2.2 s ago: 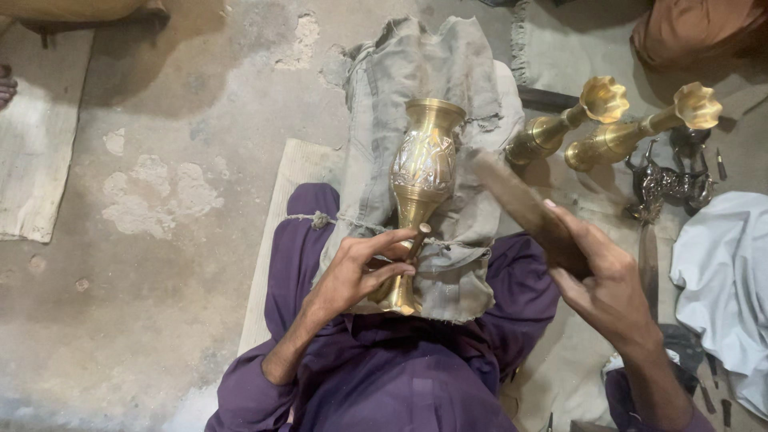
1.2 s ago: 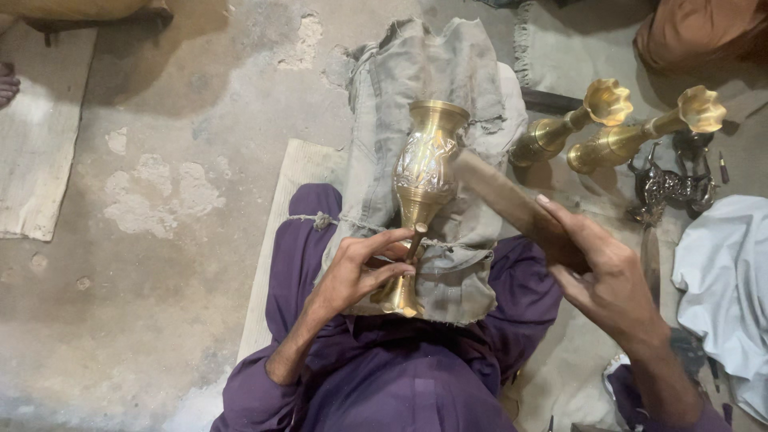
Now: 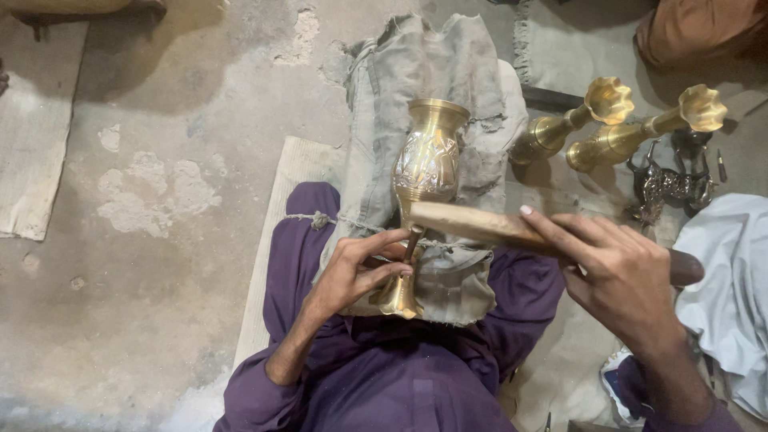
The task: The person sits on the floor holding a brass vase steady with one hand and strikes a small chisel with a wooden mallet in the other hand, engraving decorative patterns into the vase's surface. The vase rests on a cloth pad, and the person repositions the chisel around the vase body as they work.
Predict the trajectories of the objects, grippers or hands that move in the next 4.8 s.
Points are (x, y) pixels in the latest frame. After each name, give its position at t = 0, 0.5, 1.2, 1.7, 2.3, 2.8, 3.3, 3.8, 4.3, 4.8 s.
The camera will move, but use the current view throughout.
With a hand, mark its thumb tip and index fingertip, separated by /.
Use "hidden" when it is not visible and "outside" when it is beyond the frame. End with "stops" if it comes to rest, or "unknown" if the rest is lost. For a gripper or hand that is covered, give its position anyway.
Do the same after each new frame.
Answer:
wooden mallet stick: (552, 240) (550, 239) (546, 241) (537, 225) (540, 223) (541, 213) (537, 212) (549, 222) (556, 224) (545, 204)
right hand: (551, 258)/(530, 212) (550, 260)/(527, 208) (551, 264)/(523, 211) (546, 258)/(521, 201) (550, 255)/(522, 201) (545, 246)/(518, 198) (544, 239)/(519, 182) (552, 246)/(518, 193) (558, 240)/(523, 192) (556, 242)/(530, 185)

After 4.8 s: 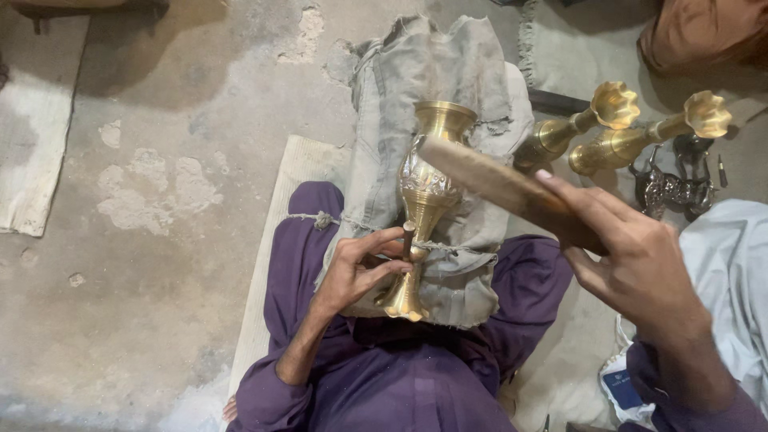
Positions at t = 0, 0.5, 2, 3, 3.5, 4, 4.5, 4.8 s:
wooden mallet stick: (550, 209) (541, 206) (559, 243) (522, 265) (530, 263) (529, 256) (534, 260) (520, 267)
small metal chisel: (408, 242) (407, 239) (421, 245) (430, 248) stops
left hand: (406, 269)/(406, 230) (406, 268)/(402, 228) (412, 265)/(425, 226) (417, 269)/(436, 232) stops
right hand: (561, 247)/(536, 189) (549, 243)/(527, 181) (503, 295)/(516, 278) (538, 295)/(535, 245) (541, 295)/(543, 243) (542, 293)/(548, 241) (542, 293)/(553, 241) (544, 300)/(539, 250)

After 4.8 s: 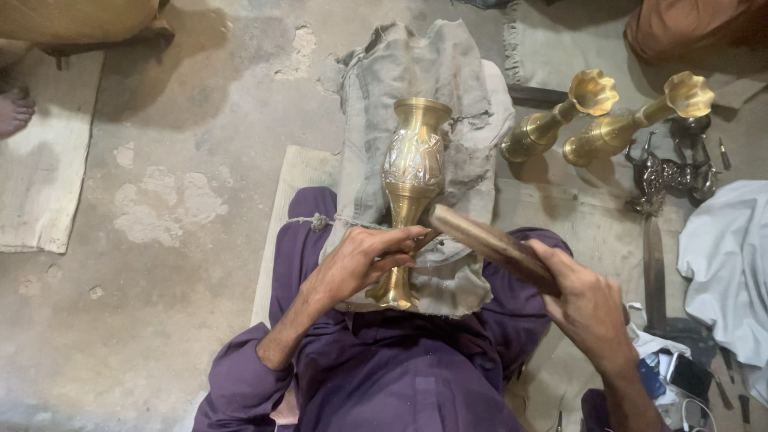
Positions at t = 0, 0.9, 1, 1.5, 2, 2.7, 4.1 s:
wooden mallet stick: (516, 258) (532, 253) (514, 259) (514, 258) (520, 259) (529, 258) (519, 257)
right hand: (543, 290)/(532, 239) (548, 285)/(547, 232) (549, 290)/(536, 244) stops

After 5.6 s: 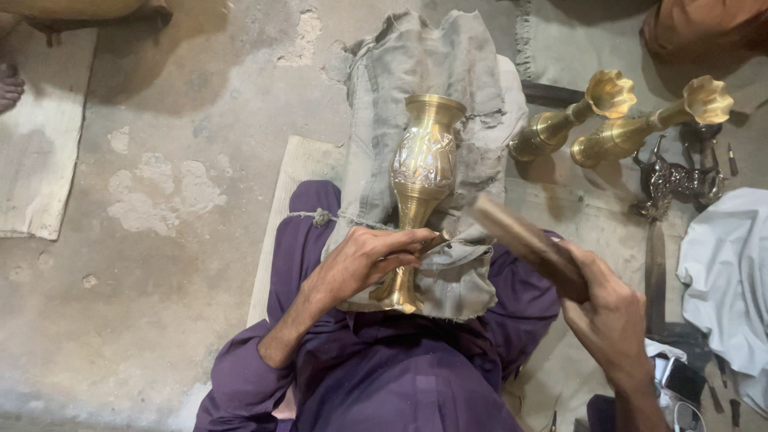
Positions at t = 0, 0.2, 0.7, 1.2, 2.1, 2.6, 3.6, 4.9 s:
wooden mallet stick: (542, 257) (536, 257) (527, 264) (566, 253) (532, 263) (572, 253) (541, 262) (521, 259)
right hand: (561, 288)/(562, 240) (559, 291)/(553, 242) (558, 293)/(550, 251) (565, 284)/(579, 236) (558, 294)/(554, 251) (562, 281)/(580, 234) (576, 294)/(564, 249) (544, 287)/(531, 237)

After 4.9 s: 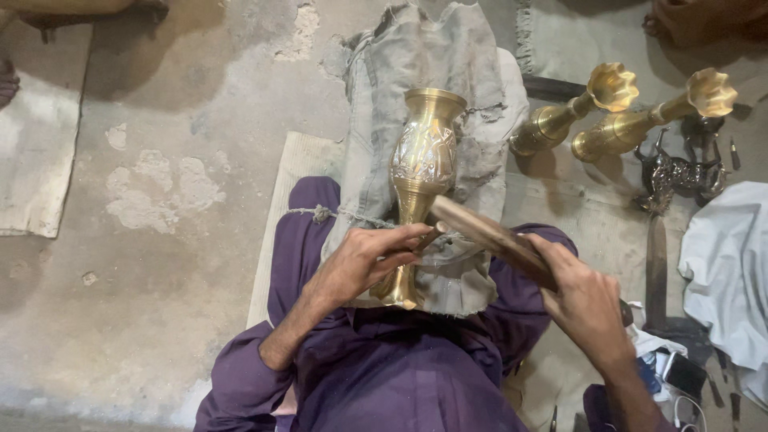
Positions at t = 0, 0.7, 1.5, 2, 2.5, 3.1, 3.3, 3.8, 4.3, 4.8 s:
wooden mallet stick: (522, 254) (548, 247) (533, 255) (546, 270) hidden hidden hidden hidden (504, 358) (534, 288)
small metal chisel: (426, 239) (425, 239) (425, 238) (390, 308) (343, 301) (298, 295) (307, 265) (351, 235) (409, 228) (424, 232)
left hand: (415, 262)/(429, 227) (412, 260)/(429, 227) (412, 258)/(429, 225) (401, 333)/(409, 318) outside (340, 288)/(330, 267) (328, 263)/(323, 245) (366, 246)/(355, 218) (408, 252)/(409, 206) (416, 254)/(429, 216)
right hand: (544, 283)/(532, 232) (557, 285)/(558, 230) (567, 281)/(554, 236) (520, 288)/(547, 259) (496, 303)/(504, 297) (421, 293)/(422, 279) (427, 290)/(423, 274) (472, 295)/(476, 266) (473, 323)/(495, 299) (518, 305)/(545, 275)

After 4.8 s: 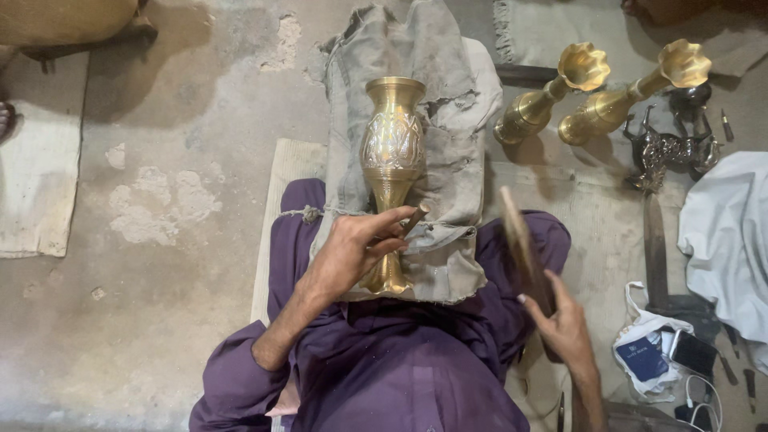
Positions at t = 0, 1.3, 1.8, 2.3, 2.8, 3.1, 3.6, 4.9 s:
wooden mallet stick: (530, 274) (530, 231) (536, 223) (538, 220) (538, 225) (540, 224) (544, 223) (536, 196)
right hand: (515, 292)/(541, 261) (539, 257)/(526, 200) (540, 257)/(533, 199) (549, 253)/(541, 194) (549, 249)/(538, 194) (559, 255)/(543, 197) (554, 250)/(539, 189) (556, 231)/(534, 172)

